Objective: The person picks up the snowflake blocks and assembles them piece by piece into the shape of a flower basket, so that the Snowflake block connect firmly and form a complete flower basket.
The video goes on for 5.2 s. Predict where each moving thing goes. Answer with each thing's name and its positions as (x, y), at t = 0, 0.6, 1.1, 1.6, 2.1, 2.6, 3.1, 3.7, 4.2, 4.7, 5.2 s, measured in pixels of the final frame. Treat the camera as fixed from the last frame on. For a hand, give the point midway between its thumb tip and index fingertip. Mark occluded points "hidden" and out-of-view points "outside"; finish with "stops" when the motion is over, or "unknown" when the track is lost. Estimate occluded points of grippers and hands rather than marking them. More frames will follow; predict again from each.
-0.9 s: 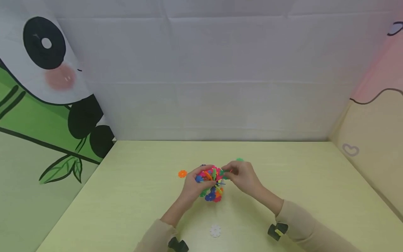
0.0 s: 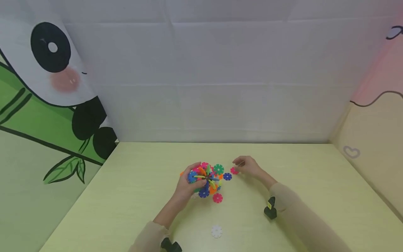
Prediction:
multicolored snowflake block basket: (205, 179) (206, 179) (207, 174) (210, 174) (209, 174) (210, 173) (213, 184) (212, 186) (212, 185) (212, 185) (212, 181)
dark green snowflake block: (219, 169) (220, 169) (218, 161) (222, 161) (221, 160) (222, 159) (219, 167) (213, 170) (213, 169) (213, 168) (210, 164)
pink snowflake block: (234, 170) (235, 170) (229, 169) (229, 170) (225, 169) (226, 170) (227, 174) (223, 173) (223, 173) (223, 172) (221, 167)
light green snowflake block: hidden hidden hidden hidden hidden hidden hidden hidden (240, 160) (243, 163) (232, 173)
left hand: (198, 171) (199, 171) (198, 165) (202, 165) (202, 166) (204, 166) (208, 173) (206, 174) (206, 174) (207, 173) (204, 170)
right hand: (229, 166) (229, 171) (223, 168) (223, 169) (221, 169) (221, 168) (221, 172) (228, 159) (235, 159) (237, 163) (226, 172)

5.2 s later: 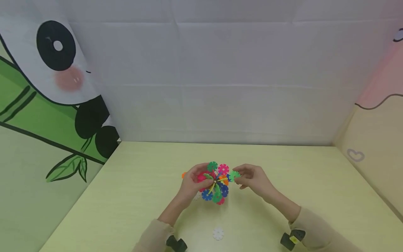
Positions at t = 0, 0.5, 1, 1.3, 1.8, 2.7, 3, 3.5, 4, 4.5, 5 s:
multicolored snowflake block basket: (214, 183) (216, 182) (217, 183) (216, 183) (215, 182) (206, 177) (208, 177) (210, 175) stops
dark green snowflake block: (212, 166) (213, 165) (214, 167) (213, 167) (211, 167) (200, 163) stops
pink snowflake block: (224, 169) (225, 167) (224, 167) (223, 167) (222, 167) (210, 163) (212, 162) stops
light green snowflake block: (235, 176) (233, 175) (232, 173) (231, 173) (229, 173) (218, 168) (220, 168) (221, 165) stops
dark blue snowflake block: (229, 178) hidden hidden hidden hidden (229, 178) (232, 178) (228, 174) (227, 171) stops
right hand: (228, 174) (227, 174) (225, 172) (225, 172) (222, 171) (223, 178) (226, 178) (223, 173) (221, 171) stops

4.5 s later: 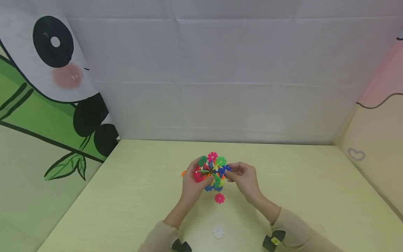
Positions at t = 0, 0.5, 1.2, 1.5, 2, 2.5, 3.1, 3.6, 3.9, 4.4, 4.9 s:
multicolored snowflake block basket: (211, 172) (211, 173) (213, 171) (214, 179) (210, 186) (195, 184) (200, 183) (208, 182) (210, 182) (212, 182) (214, 181)
dark green snowflake block: (202, 161) (202, 162) (205, 159) (207, 171) hidden hidden hidden hidden hidden hidden hidden
pink snowflake block: (213, 157) (212, 158) (215, 155) (211, 164) (204, 175) (186, 173) (190, 172) (197, 171) (199, 171) (201, 171) (203, 174)
light green snowflake block: (221, 162) (221, 161) (223, 159) (221, 163) (211, 172) (194, 169) (197, 167) (205, 166) (206, 166) stops
dark blue snowflake block: (226, 169) (226, 169) (227, 167) (229, 169) (220, 174) (205, 171) (207, 169) (215, 168) (216, 168) stops
pink-red snowflake block: (220, 198) (220, 198) (220, 198) (220, 198) (220, 198) (220, 198) (224, 199) (225, 175) (226, 175) (225, 173) (226, 171)
left hand: (204, 166) (205, 166) (207, 164) (205, 167) (204, 177) (188, 174) (192, 172) (199, 172) stops
right hand: (220, 169) (220, 169) (222, 167) (223, 168) (216, 171) (211, 197) (216, 197) (218, 173) (220, 173) (219, 172) (220, 169)

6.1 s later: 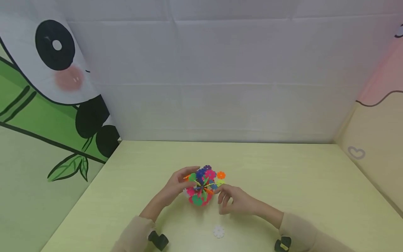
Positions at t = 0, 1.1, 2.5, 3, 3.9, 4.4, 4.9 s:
multicolored snowflake block basket: (201, 187) (200, 185) (213, 185) (213, 183) (207, 181) (191, 178) (194, 179)
light green snowflake block: (193, 177) (190, 174) (202, 176) (204, 177) (197, 173) (182, 171) (185, 171)
dark blue snowflake block: (201, 174) (198, 170) (210, 170) (210, 170) (203, 169) (187, 166) (190, 166)
pink-red snowflake block: (210, 175) (207, 171) (220, 170) (218, 168) (211, 166) (196, 164) (198, 165)
white snowflake block: (219, 231) (224, 226) (230, 175) (227, 174) (220, 171) (204, 170) (206, 171)
left hand: (193, 175) (191, 173) (202, 174) (205, 175) (197, 172) (182, 168) (185, 170)
right hand: (211, 201) (218, 223) (223, 175) (222, 172) (217, 170) (215, 183) (217, 183)

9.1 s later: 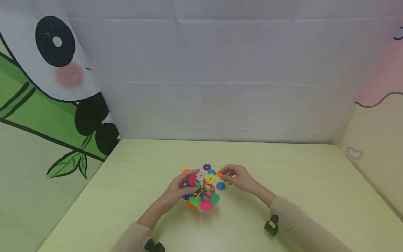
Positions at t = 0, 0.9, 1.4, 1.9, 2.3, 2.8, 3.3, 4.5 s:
multicolored snowflake block basket: (201, 191) (208, 181) (213, 177) (213, 178) (216, 177) (218, 176) (220, 176) (224, 174)
light green snowflake block: (195, 201) (202, 191) (207, 187) (207, 187) (210, 187) (214, 187) (217, 187) hidden
pink-red snowflake block: (193, 179) (199, 170) (203, 168) (203, 168) (206, 166) (209, 166) stops
white snowflake block: (201, 175) (206, 167) (210, 163) (210, 164) (213, 162) (215, 162) stops
yellow snowflake block: (212, 179) (215, 168) (220, 165) (220, 166) (223, 164) (225, 164) (225, 163) (227, 161)
light blue snowflake block: (221, 185) (229, 173) (228, 172) (228, 172) (231, 171) (232, 170) (232, 169) (235, 166)
left hand: (194, 178) (198, 169) (203, 167) (203, 167) (206, 166) (209, 167) (210, 167) (212, 169)
right hand: (214, 176) (222, 173) (222, 171) (223, 171) (225, 169) (226, 169) (227, 167) (225, 171)

